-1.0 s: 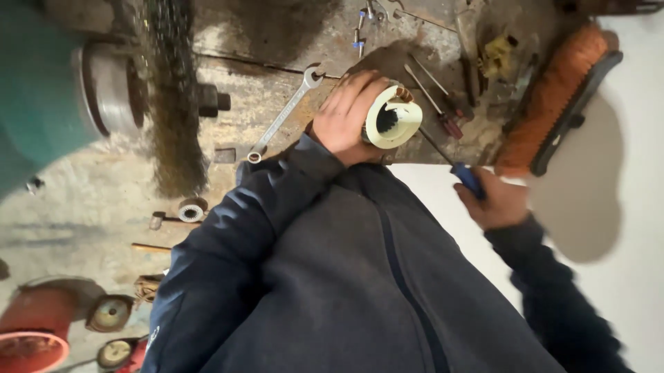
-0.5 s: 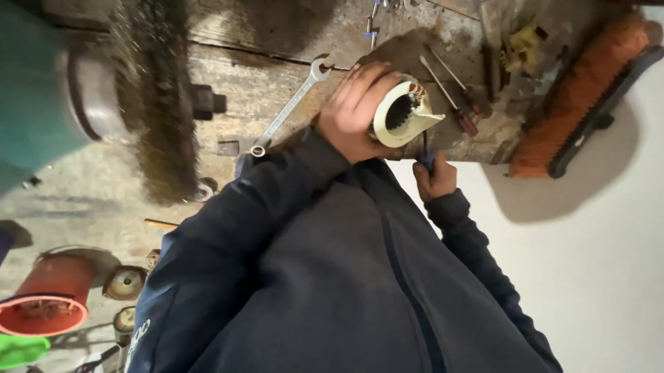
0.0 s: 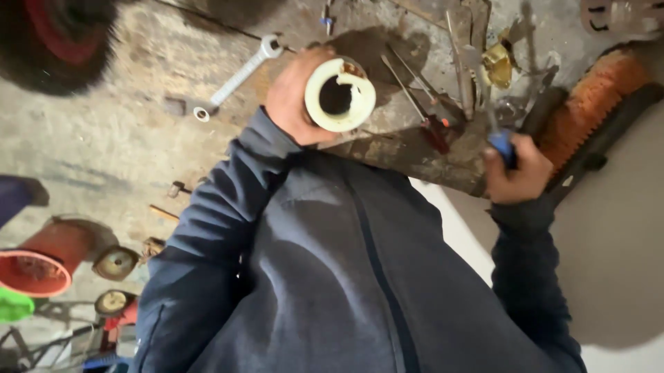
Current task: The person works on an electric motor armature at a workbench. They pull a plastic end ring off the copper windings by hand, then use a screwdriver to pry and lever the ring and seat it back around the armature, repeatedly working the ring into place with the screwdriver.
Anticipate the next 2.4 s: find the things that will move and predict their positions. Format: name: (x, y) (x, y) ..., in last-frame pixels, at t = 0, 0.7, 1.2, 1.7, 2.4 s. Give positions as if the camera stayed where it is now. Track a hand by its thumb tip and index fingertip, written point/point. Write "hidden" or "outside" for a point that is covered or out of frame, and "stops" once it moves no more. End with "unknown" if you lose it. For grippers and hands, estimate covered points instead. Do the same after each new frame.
motor armature with cream plastic end ring: (338, 95) (336, 84) (355, 93) (360, 97) (372, 96)
blue-handled screwdriver: (495, 126) (435, 138) (422, 162) (404, 159) (404, 147)
left hand: (342, 124)/(332, 57) (333, 114)/(327, 31) (324, 119)/(361, 37) (338, 80)/(394, 81) (345, 101)/(376, 71)
right hand: (482, 148)/(500, 141) (463, 160)/(471, 140) (441, 192)/(455, 173) (421, 185)/(430, 168) (426, 168)/(434, 152)

